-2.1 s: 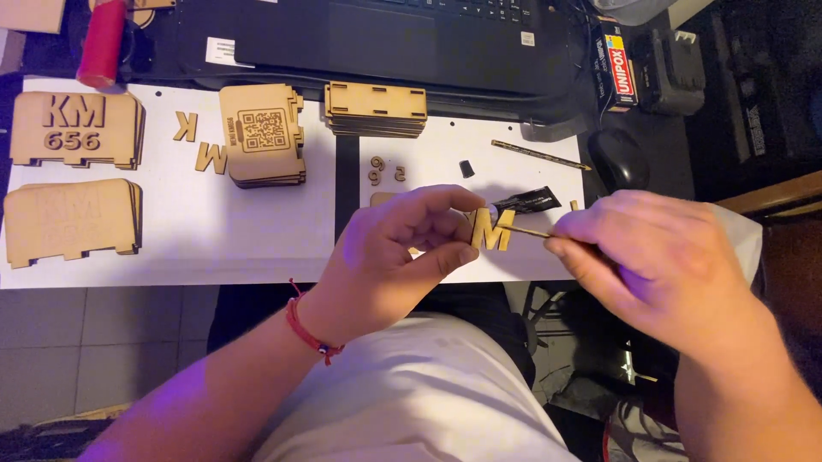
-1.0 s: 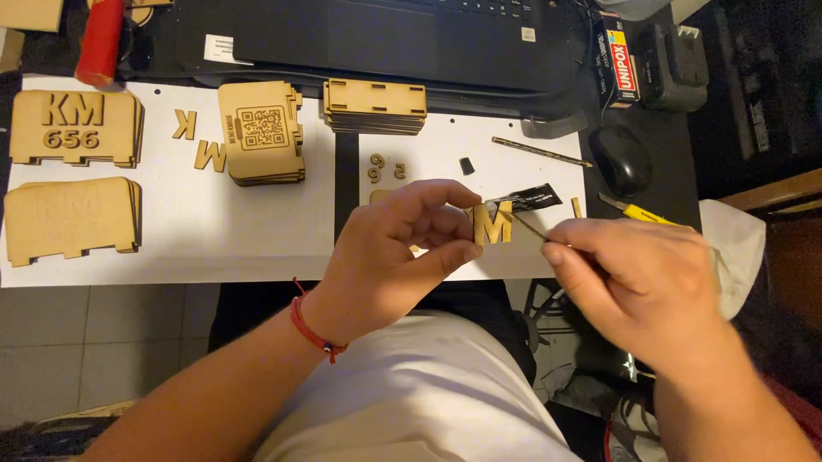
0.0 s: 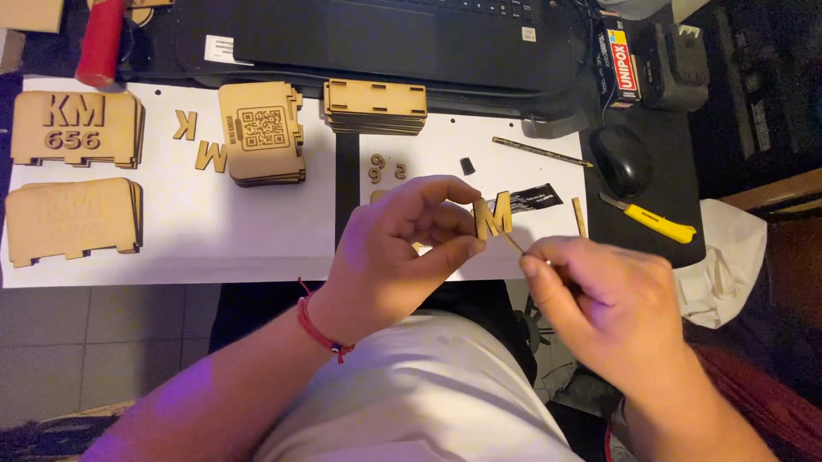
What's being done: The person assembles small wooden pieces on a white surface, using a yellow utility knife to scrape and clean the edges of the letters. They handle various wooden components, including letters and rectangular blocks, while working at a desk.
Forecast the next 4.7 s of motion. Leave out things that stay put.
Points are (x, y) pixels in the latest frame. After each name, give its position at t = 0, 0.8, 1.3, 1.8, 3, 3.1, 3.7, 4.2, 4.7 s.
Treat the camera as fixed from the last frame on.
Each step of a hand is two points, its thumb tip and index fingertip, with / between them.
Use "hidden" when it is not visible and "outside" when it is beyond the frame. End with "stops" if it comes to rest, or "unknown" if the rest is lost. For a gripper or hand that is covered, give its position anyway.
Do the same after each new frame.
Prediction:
wooden letter M: (493, 217) (505, 226) (508, 223) (504, 218) (496, 218) (496, 218) (496, 224) (496, 231) (499, 239)
thin wooden applicator stick: (515, 244) (519, 229) (523, 246) (522, 240) (514, 235) (518, 234) (523, 243) (540, 219) (539, 227)
left hand: (480, 245)/(475, 203) (482, 252)/(487, 209) (492, 251)/(487, 207) (487, 248)/(482, 205) (484, 247)/(474, 205) (484, 248)/(476, 205) (482, 255)/(473, 208) (481, 258)/(479, 212) (480, 265)/(482, 221)
right hand: (528, 265)/(534, 265) (537, 251)/(544, 248) (538, 269)/(546, 266) (536, 262)/(537, 262) (529, 254)/(527, 257) (535, 255)/(531, 260) (536, 265)/(542, 257) (565, 224)/(570, 225) (589, 215)/(569, 207)

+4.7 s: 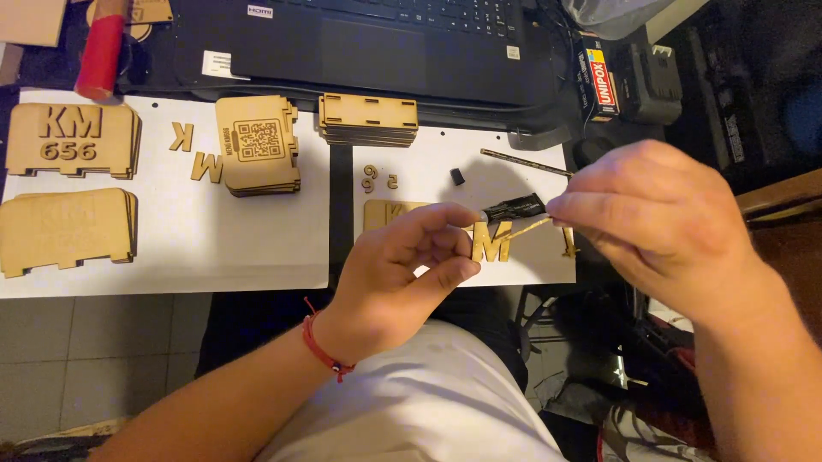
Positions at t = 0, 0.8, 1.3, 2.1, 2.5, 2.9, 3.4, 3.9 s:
wooden letter M: (491, 241) (493, 255) (549, 337) outside outside outside outside outside
thin wooden applicator stick: (528, 228) (545, 241) (639, 333) outside outside outside outside outside
left hand: (473, 267)/(474, 225) (475, 281)/(478, 235) (523, 361)/(539, 312) outside outside outside outside outside
right hand: (574, 217)/(555, 209) (612, 226)/(566, 210) (700, 334)/(680, 312) outside outside outside outside outside

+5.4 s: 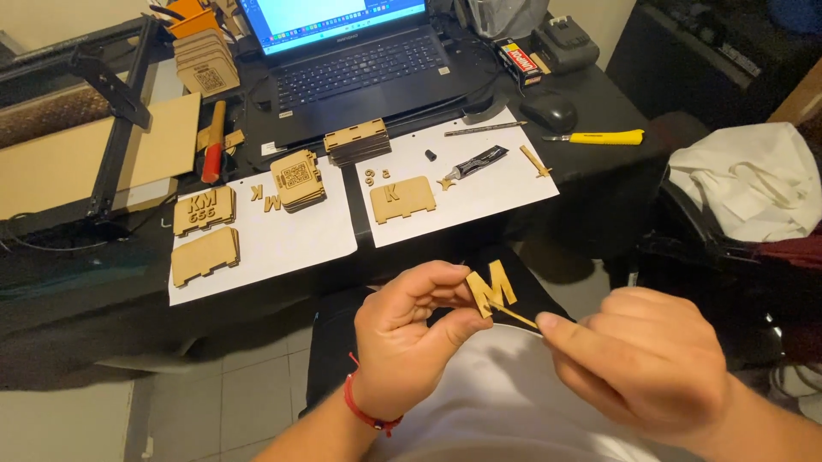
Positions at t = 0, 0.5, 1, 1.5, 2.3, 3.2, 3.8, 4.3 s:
thin wooden applicator stick: (518, 317) (501, 324) (499, 319) (505, 328) (508, 332) (500, 326) (504, 331) (510, 334)
left hand: (488, 316)/(467, 272) (486, 318)/(463, 279) (486, 316)/(458, 283) (489, 324)/(462, 293) (487, 325)/(455, 291) stops
right hand: (556, 339)/(545, 322) (537, 350)/(524, 331) (528, 342)/(516, 323) (540, 347)/(529, 329) (553, 351)/(533, 329) (537, 351)/(524, 335) (540, 354)/(526, 339) (534, 340)/(528, 340)

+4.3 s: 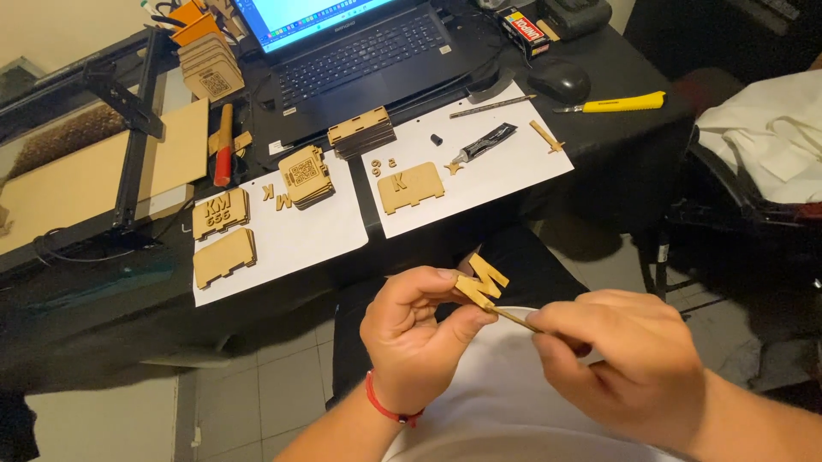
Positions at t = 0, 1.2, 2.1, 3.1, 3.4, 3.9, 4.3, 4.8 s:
wooden letter M: (482, 282) (475, 278) (473, 281) (475, 288) (473, 290) (468, 281) (489, 296) (492, 300)
thin wooden applicator stick: (516, 320) (527, 311) (496, 313) (503, 314) (508, 325) (688, 228) (517, 267) (500, 282)
left hand: (492, 313)/(451, 280) (485, 311)/(442, 280) (479, 314)/(439, 281) (481, 320)/(442, 280) (481, 322)/(441, 282) (469, 312)/(438, 272) (483, 324)/(468, 275) (481, 327)/(470, 280)
right hand: (542, 325)/(535, 326) (567, 326)/(551, 322) (546, 327)/(524, 313) (554, 327)/(534, 314) (563, 335)/(542, 324) (709, 238)/(770, 292) (566, 251)/(546, 242) (533, 262)/(523, 251)

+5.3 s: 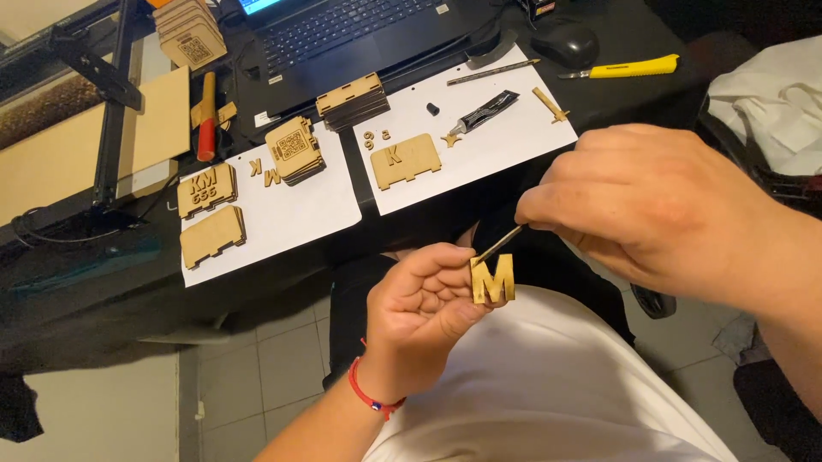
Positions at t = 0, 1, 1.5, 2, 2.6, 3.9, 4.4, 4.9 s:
wooden letter M: (493, 280) (405, 229) (402, 236) (420, 100) (477, 81) (479, 97) stops
thin wooden applicator stick: (500, 244) (516, 123) (462, 137) (465, 146) (460, 141) stops
left hand: (480, 310)/(470, 256) (400, 249)/(388, 223) (394, 254)/(385, 229) (419, 113)/(406, 91) (475, 86)/(474, 75) (474, 100)/(473, 93) stops
right hand: (543, 214)/(529, 213) (533, 133)/(529, 130) (475, 142)/(475, 142) (483, 156)/(479, 161) (476, 150)/(472, 162) (476, 146)/(468, 155) stops

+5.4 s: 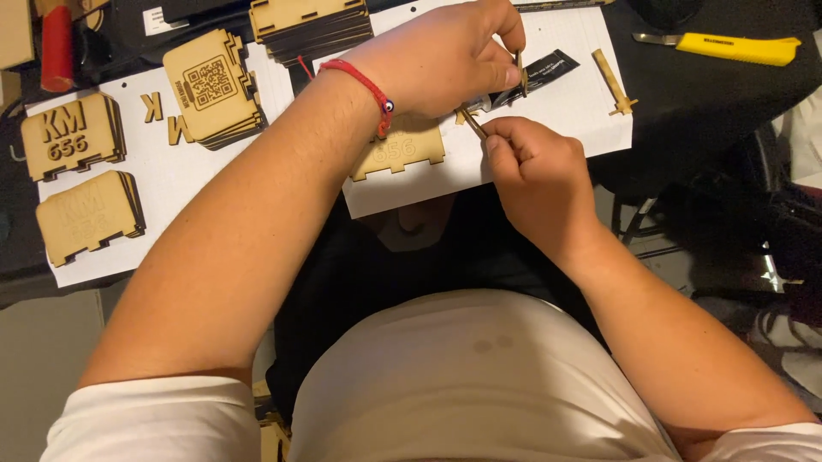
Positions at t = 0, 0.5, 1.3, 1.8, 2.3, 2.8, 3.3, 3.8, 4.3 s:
wooden letter M: (521, 73) (523, 70) (470, 84) (499, 234) (517, 309) (518, 343) (513, 342) (518, 346) (511, 336)
thin wooden applicator stick: (474, 124) (477, 128) (565, 112) (514, 206) (548, 246) (553, 306) (543, 320) (561, 294) (551, 260)
left hand: (512, 73)/(510, 61) (514, 66)/(511, 57) (450, 109)/(458, 49) (458, 265)/(487, 187) (471, 348)/(502, 254) (475, 385)/(498, 285) (472, 378)/(491, 288) (478, 377)/(497, 292) (473, 369)/(493, 288)
right hand: (500, 143)/(483, 145) (501, 153)/(495, 159) (607, 125)/(598, 110) (583, 187)/(552, 189) (635, 231)/(600, 243) (643, 293)/(608, 304) (649, 307)/(603, 313) (653, 254)/(622, 282) (621, 223)/(601, 247)

